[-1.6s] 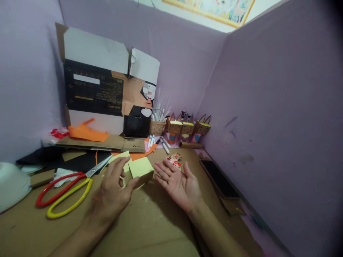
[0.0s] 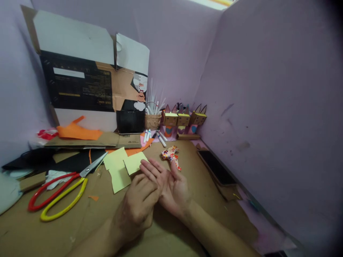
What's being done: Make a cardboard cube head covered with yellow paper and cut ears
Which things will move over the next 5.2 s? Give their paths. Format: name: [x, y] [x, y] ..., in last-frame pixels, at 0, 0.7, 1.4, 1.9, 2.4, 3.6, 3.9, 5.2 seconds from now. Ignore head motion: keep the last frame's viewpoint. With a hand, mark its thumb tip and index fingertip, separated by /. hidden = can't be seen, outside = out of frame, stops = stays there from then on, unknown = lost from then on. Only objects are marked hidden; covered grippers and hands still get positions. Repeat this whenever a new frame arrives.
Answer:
colorful patterned glue gun: [171, 155] [171, 155] [171, 155] [171, 155] [171, 155] [176, 144] [175, 146] [170, 153]
left hand: [153, 195]/[166, 195] [145, 203]/[154, 207] [146, 187]/[139, 200] [153, 194]/[145, 209] [121, 168]/[118, 181] [133, 169]/[124, 154] [136, 171]/[126, 155] [133, 180]/[124, 156]
right hand: [171, 158]/[151, 159] [187, 151]/[172, 145] [145, 188]/[146, 192] [152, 189]/[157, 200] [188, 151]/[189, 165] [177, 152]/[174, 151] [176, 155]/[177, 147] [158, 135]/[160, 136]

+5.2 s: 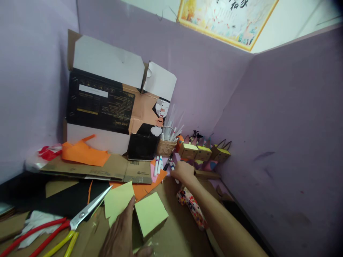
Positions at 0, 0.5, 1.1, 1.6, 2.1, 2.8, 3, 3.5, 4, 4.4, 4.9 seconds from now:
cardboard cube with yellow paper top: [151, 216] [151, 216] [151, 216] [151, 216] [158, 225] [166, 244] [166, 248] [169, 239] [159, 229] [165, 235] [167, 236]
white marker with blue band: hidden outside outside [210, 214] [192, 217] [190, 228] [190, 231] [193, 226] [194, 238] [191, 238] [191, 240]
white marker cap: hidden outside outside [110, 205] stops
left hand: [139, 241]/[132, 197] outside outside [140, 246]/[130, 193] [151, 238]/[149, 205] [153, 251]/[153, 214] [154, 256]/[153, 216] outside/[158, 215] outside/[139, 201] outside/[141, 213] outside/[149, 222]
right hand: [174, 169]/[176, 169] outside outside [209, 229]/[200, 203] [186, 239]/[186, 198] [194, 251]/[183, 210] [193, 252]/[183, 210] [192, 239]/[187, 214] outside/[189, 231] [187, 250]/[182, 223] [187, 248]/[181, 223]

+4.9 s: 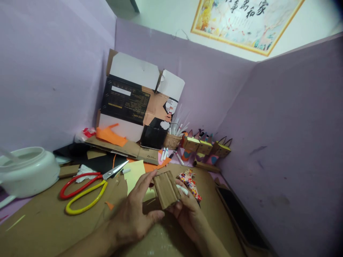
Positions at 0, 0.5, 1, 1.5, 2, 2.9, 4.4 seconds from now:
cardboard cube with yellow paper top: [167, 189] [165, 186] [160, 181] [160, 180] [164, 193] [164, 190] [167, 187]
white marker with blue band: [183, 190] [185, 189] [185, 187] [184, 189] [198, 189] [202, 204] [209, 197]
left hand: [157, 210]/[156, 172] [160, 201]/[154, 170] [153, 182]/[156, 174] [154, 184]/[158, 174] [159, 206]/[157, 180] [159, 193]/[158, 180] [160, 202]/[159, 180]
right hand: [179, 191]/[178, 183] [177, 189]/[181, 181] [173, 195]/[181, 183] [172, 196]/[180, 185] [203, 189]/[194, 183] [198, 198]/[192, 189] [192, 181]/[191, 178]

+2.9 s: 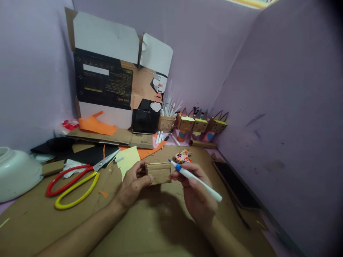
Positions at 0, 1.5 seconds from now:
white marker with blue band: [196, 181] [203, 174]
left hand: [152, 177]/[151, 164] [155, 185]/[151, 164]
right hand: [191, 176]/[185, 168] [185, 160]/[184, 157]

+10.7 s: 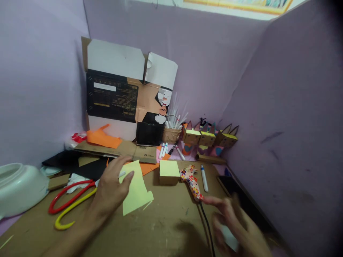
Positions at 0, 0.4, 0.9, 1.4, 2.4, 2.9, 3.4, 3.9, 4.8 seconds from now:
white marker with blue band: [204, 178] [204, 178] [204, 178] [206, 173] [164, 204] [161, 208] [160, 214] [203, 170] [204, 186]
white marker cap: [122, 174] [122, 174] [123, 175] [130, 170] [143, 187] [148, 197] [149, 205] [195, 158] [197, 176]
white cardboard ear triangle: [230, 240] [193, 224] [161, 210] [161, 210] [161, 210] [161, 210] [161, 210] [161, 210] [164, 206]
left hand: [131, 171]/[132, 159] [118, 177]/[120, 173] [121, 177]/[122, 179] [134, 175]/[135, 174] [143, 191]/[145, 187] [143, 200]/[154, 194] [148, 207]/[151, 212] [155, 197]/[156, 175] [163, 206]/[164, 199]
right hand: [220, 204]/[206, 201] [180, 190]/[177, 205] [185, 184]/[183, 184] [203, 174]/[203, 176] [171, 207]/[164, 200] [171, 210]/[163, 200] [167, 211]/[165, 218] [208, 178]/[200, 173] [174, 200]/[176, 201]

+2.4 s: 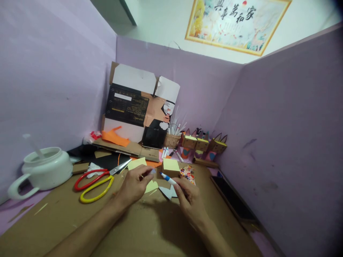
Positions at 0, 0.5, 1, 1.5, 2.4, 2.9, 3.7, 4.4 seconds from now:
white marker with blue band: [170, 181] [168, 183] [167, 189] [199, 162] [199, 174] stops
white marker cap: [153, 172] [157, 179] [158, 184] [193, 153] [194, 167] stops
white cardboard ear triangle: [166, 192] [166, 192] [166, 192] [166, 192] [168, 192] [164, 185] [157, 189] hidden
white cardboard ear triangle: [173, 191] [173, 191] [173, 191] [173, 191] [175, 188] [175, 185] [175, 183] [168, 185]
left hand: [153, 174]/[155, 172] [155, 178]/[162, 176] [158, 183]/[159, 189] [164, 176]/[164, 163] [166, 192]/[167, 188] [160, 187]/[162, 189] [157, 185]/[160, 190] [167, 193]/[160, 202]
right hand: [175, 185]/[169, 182] [175, 189]/[168, 182] [171, 189]/[169, 198] [202, 168]/[196, 167] [176, 189]/[177, 190] [172, 189]/[174, 187] [169, 188]/[171, 186] [165, 194]/[165, 195]

